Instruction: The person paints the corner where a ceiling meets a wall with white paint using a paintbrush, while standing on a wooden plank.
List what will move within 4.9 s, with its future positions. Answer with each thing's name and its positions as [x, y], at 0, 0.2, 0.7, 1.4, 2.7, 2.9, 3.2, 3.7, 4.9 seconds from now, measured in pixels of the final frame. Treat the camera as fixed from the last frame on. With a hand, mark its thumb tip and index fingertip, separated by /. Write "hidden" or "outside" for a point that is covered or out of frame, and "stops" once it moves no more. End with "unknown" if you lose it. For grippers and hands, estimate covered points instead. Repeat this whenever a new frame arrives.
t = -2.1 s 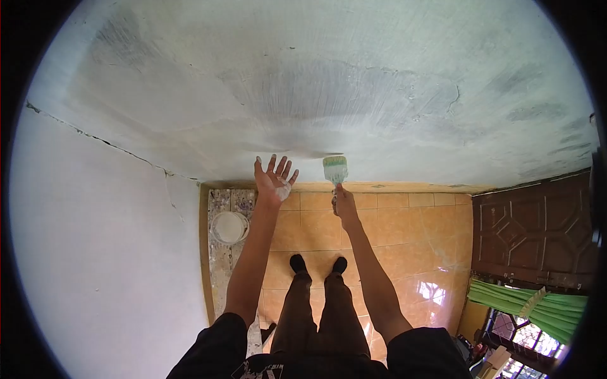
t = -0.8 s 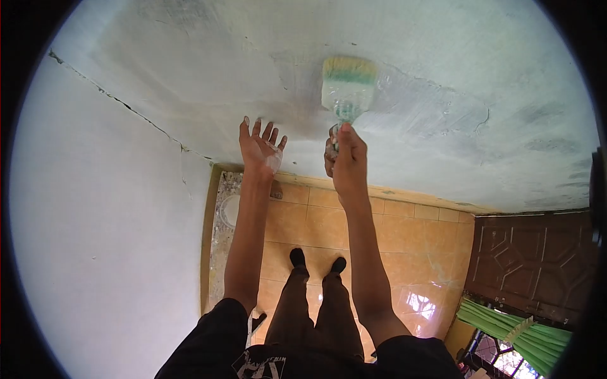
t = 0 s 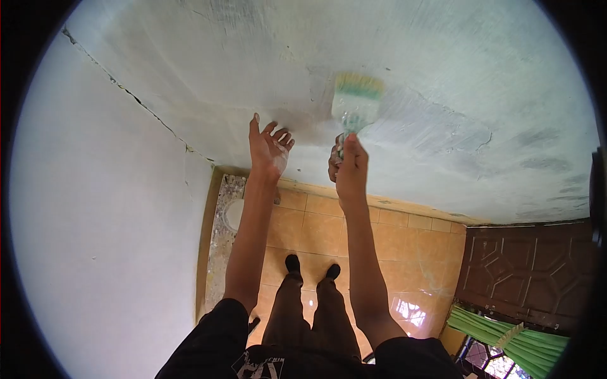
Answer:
green paintbrush with red handle tip: [354, 116] [327, 153] [318, 171] [256, 219] [245, 219] stops
left hand: [255, 115]/[279, 120] [257, 116]/[276, 122] [252, 201]/[261, 191] [241, 244]/[245, 240] [255, 256]/[259, 256] [260, 257]/[263, 257] [261, 263]/[265, 262] [246, 276]/[254, 274] [243, 276]/[249, 271]
right hand: [354, 133]/[337, 151] [328, 164]/[319, 180] [317, 186]/[307, 200] [256, 225]/[261, 229] [237, 224]/[238, 208] [239, 224]/[239, 208] [243, 214]/[244, 201] [249, 190]/[257, 178] [256, 193]/[262, 177]

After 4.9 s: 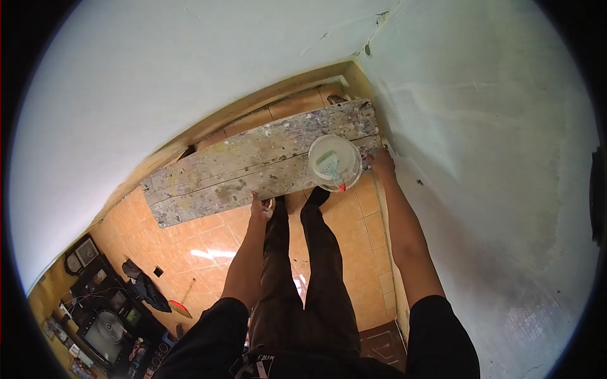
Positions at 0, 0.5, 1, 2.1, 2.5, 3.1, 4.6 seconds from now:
green paintbrush with red handle tip: [331, 168] [328, 171] [324, 169] [316, 166] [313, 164] [311, 163] [310, 156]
clear plastic paint bucket: [335, 163] [331, 165] [327, 164] [319, 163] [316, 162] [313, 161] [317, 154]
paint-splattered wooden plank bench: [258, 164] [260, 163] [261, 161] [257, 163] [254, 162] [248, 161] [240, 157]
left hand: [250, 190]/[261, 190] [247, 189]/[257, 190] [245, 186]/[255, 188] [237, 184]/[246, 190] [234, 179]/[244, 187] [233, 178]/[243, 191] [256, 114]/[250, 110]
right hand: [364, 153]/[385, 148] [361, 159]/[383, 155] [360, 160]/[381, 157] [359, 163]/[380, 163] [357, 161]/[379, 164] [361, 159]/[375, 162] [362, 156]/[362, 161]

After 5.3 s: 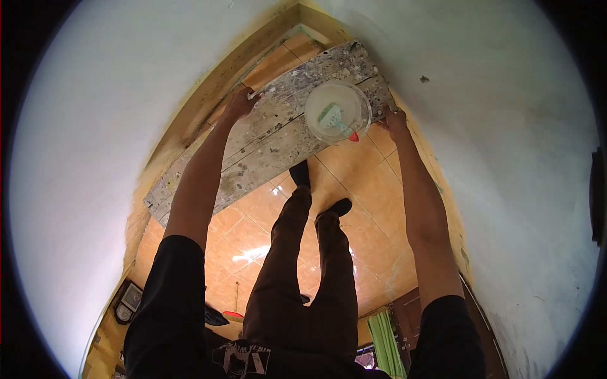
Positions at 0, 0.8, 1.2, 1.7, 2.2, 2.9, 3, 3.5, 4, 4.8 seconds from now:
green paintbrush with red handle tip: [336, 121] [336, 119] [333, 119] [338, 110] [341, 114] [334, 114] [335, 110] [340, 117] [341, 114] [345, 112]
paint-splattered wooden plank bench: [266, 135] [252, 151] stops
left hand: [262, 95]/[253, 90] [294, 121]/[283, 113] [312, 141]/[304, 134] [317, 147]/[309, 141] [328, 143]/[315, 131] [330, 140]/[315, 129] [330, 142]/[315, 130] [330, 142]/[314, 130] [331, 141]/[315, 128] [332, 141]/[316, 126]
right hand: [383, 101]/[381, 106] [340, 129]/[339, 120] [345, 122]/[346, 118] [343, 112]/[342, 106] [338, 122]/[341, 108] [333, 123]/[338, 116] [336, 119]/[339, 110] [341, 120]/[346, 117] [344, 121]/[348, 114] [350, 117]/[353, 109]

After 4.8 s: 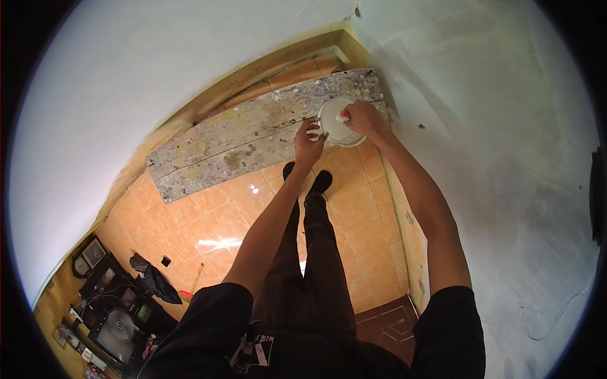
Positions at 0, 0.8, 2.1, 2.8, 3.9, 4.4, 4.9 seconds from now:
green paintbrush with red handle tip: [341, 117] [341, 119] [364, 125] [363, 124] [339, 126] [334, 135] [334, 135]
paint-splattered wooden plank bench: [262, 134] [262, 134] [262, 134] [262, 134] [262, 134] [262, 134] [274, 129]
left hand: [326, 135]/[318, 121] [328, 134]/[320, 119] [327, 133]/[319, 118] [327, 133]/[318, 117] [325, 134]/[315, 119] [302, 113]/[295, 104] [284, 93]/[278, 86]
right hand: [344, 121]/[348, 116] [342, 124]/[347, 121] [367, 127]/[371, 127] [366, 125]/[370, 125] [336, 131]/[343, 126] [390, 128]/[396, 130] [377, 131]/[372, 133]

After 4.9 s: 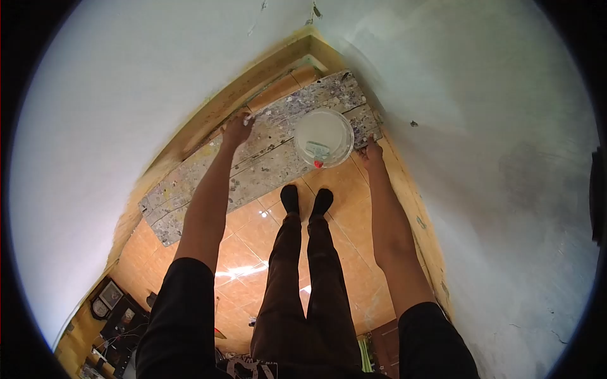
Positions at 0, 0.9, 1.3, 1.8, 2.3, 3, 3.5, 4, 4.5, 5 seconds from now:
green paintbrush with red handle tip: [319, 154] [312, 157] [309, 163] [313, 173] [314, 176] [317, 177] [316, 179] [313, 181] [312, 168] [323, 164]
clear plastic paint bucket: [323, 138] [318, 132] [317, 139] [322, 151] [327, 158] [331, 165] [332, 169] [330, 174] [327, 163] [326, 153]
paint-splattered wooden plank bench: [254, 159] [259, 152] [261, 158] [266, 156] [267, 157] [270, 152] [266, 146] [264, 140] [261, 129] [261, 129]
left hand: [255, 118]/[247, 112] [217, 137]/[215, 133] [218, 141]/[215, 138] [227, 129]/[223, 128] [237, 120]/[234, 122] [247, 111]/[245, 111] [256, 101]/[253, 100] [268, 91]/[265, 90] [288, 104]/[291, 99] [313, 146]/[320, 131]
right hand: [368, 137]/[363, 140] [369, 144]/[362, 146] [367, 150]/[361, 153] [371, 171]/[364, 173] [371, 180]/[365, 181] [370, 189]/[364, 188] [364, 196]/[358, 195] [353, 205]/[348, 203] [353, 194]/[356, 199] [314, 149]/[321, 152]

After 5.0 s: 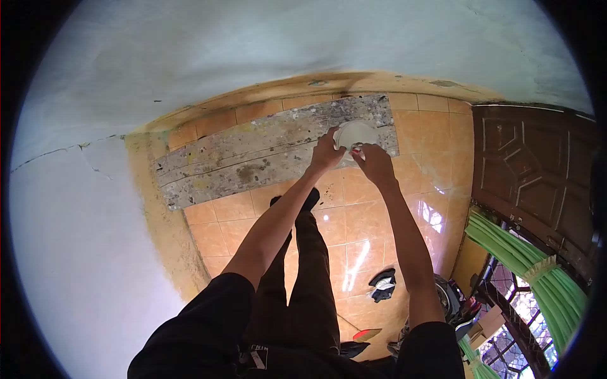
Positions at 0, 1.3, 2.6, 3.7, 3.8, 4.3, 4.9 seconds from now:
green paintbrush with red handle tip: [357, 149] [211, 163] [158, 176] [62, 239] [55, 254] hidden hidden
clear plastic paint bucket: [356, 142] [197, 166] [147, 200] [70, 269] [63, 288] hidden hidden
left hand: [344, 148]/[337, 128] [191, 184]/[178, 172] [145, 225]/[139, 205] [65, 258]/[69, 235] [58, 279]/[58, 253] [46, 282]/[40, 260] unknown
right hand: [352, 155]/[357, 150] [198, 174]/[198, 169] [134, 203]/[137, 191] [50, 298]/[44, 279] unknown

